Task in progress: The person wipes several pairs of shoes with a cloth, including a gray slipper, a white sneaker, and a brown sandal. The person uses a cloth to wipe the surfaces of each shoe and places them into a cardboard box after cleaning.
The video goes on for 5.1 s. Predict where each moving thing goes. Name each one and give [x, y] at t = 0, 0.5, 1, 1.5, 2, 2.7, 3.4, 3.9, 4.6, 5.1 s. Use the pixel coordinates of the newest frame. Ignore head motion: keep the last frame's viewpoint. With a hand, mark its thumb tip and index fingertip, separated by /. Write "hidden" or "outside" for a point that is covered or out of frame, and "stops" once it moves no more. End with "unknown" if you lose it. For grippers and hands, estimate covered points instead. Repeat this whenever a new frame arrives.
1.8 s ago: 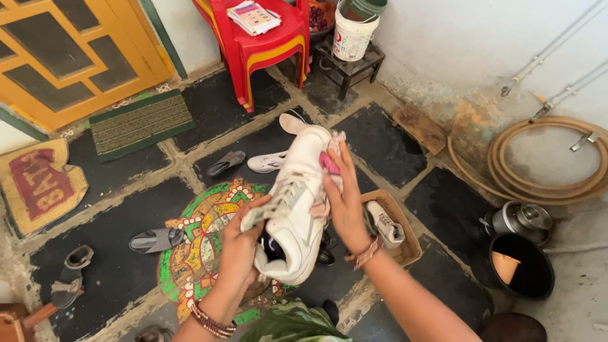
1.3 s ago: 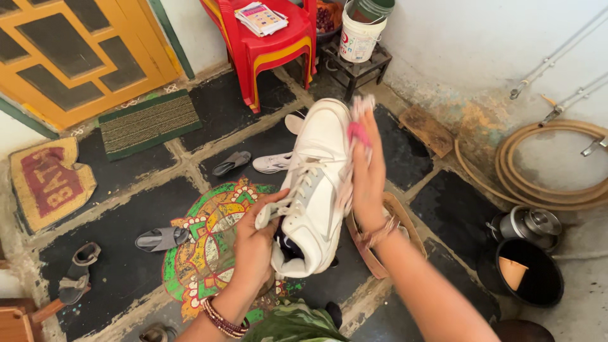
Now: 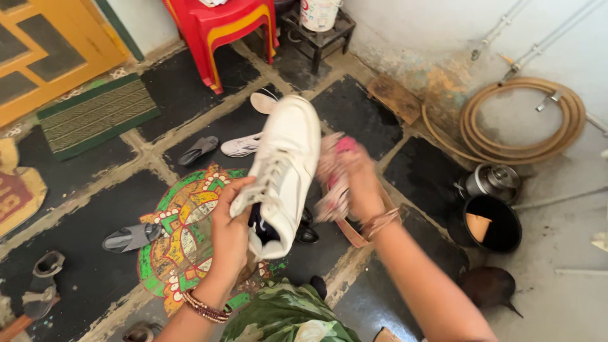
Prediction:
white lace-up sneaker: [283, 176] [273, 170] [329, 181] [369, 180] [361, 189] [355, 201] [347, 196] stops
pink patterned cloth: [333, 176] [325, 204] [362, 214] [395, 204] [379, 206] [365, 220] [370, 221] [296, 213] [245, 256] [245, 255]
left hand: [253, 210]/[255, 182] [280, 188]/[271, 169] [344, 189]/[335, 170] [387, 186]/[373, 167] [369, 197]/[358, 180] [365, 211]/[354, 197] [331, 204]/[322, 202] [272, 220]/[268, 221] [218, 297]/[205, 291] [216, 286]/[212, 281]
right hand: [347, 154]/[339, 152] [309, 220]/[326, 193] [361, 196]/[368, 188] [387, 201]/[396, 194] [375, 204]/[383, 197] [370, 216]/[374, 206] [369, 220]/[380, 214] [297, 213]/[296, 208] [246, 255]/[244, 252] [246, 254]/[246, 254]

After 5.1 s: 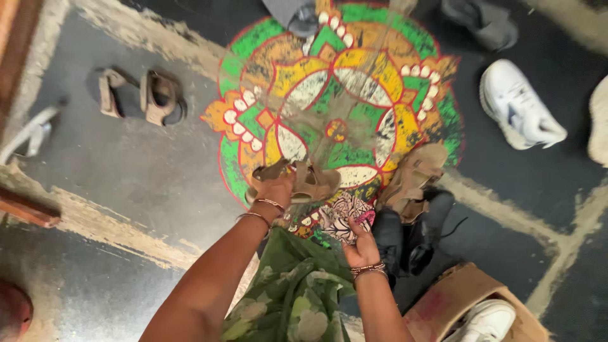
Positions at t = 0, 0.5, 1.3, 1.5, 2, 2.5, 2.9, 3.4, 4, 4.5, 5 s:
pink patterned cloth: [347, 216] [424, 276] hidden hidden hidden hidden hidden hidden hidden hidden hidden
brown strap sandal: [296, 183] [390, 174] hidden hidden hidden hidden hidden hidden hidden hidden hidden
left hand: [287, 188]/[292, 176] [405, 237]/[367, 204] unknown
right hand: [350, 220]/[348, 214] [440, 263]/[453, 205] unknown

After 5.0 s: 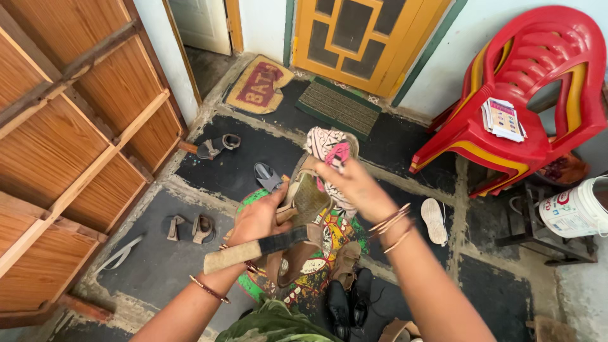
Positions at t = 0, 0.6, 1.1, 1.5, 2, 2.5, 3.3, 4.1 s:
pink patterned cloth: [330, 160] [428, 159] [333, 146] [374, 160] [415, 153] [429, 171] [367, 175] [408, 198]
brown strap sandal: [304, 214] [302, 177] [316, 207] [323, 213] [334, 222] [327, 217] [330, 201] [315, 177]
left hand: [288, 223]/[287, 180] [274, 198]/[275, 152] [306, 210]/[304, 172] [318, 219]/[320, 175] [315, 225]/[325, 184] [308, 222]/[310, 184] [321, 217]/[315, 185] [315, 193]/[312, 178]
right hand: [320, 165]/[317, 165] [450, 144]/[443, 140] [326, 165]/[332, 151] [388, 144]/[375, 143] [443, 133]/[422, 133] [434, 157]/[437, 150] [391, 193]/[387, 166] [404, 205]/[418, 181]

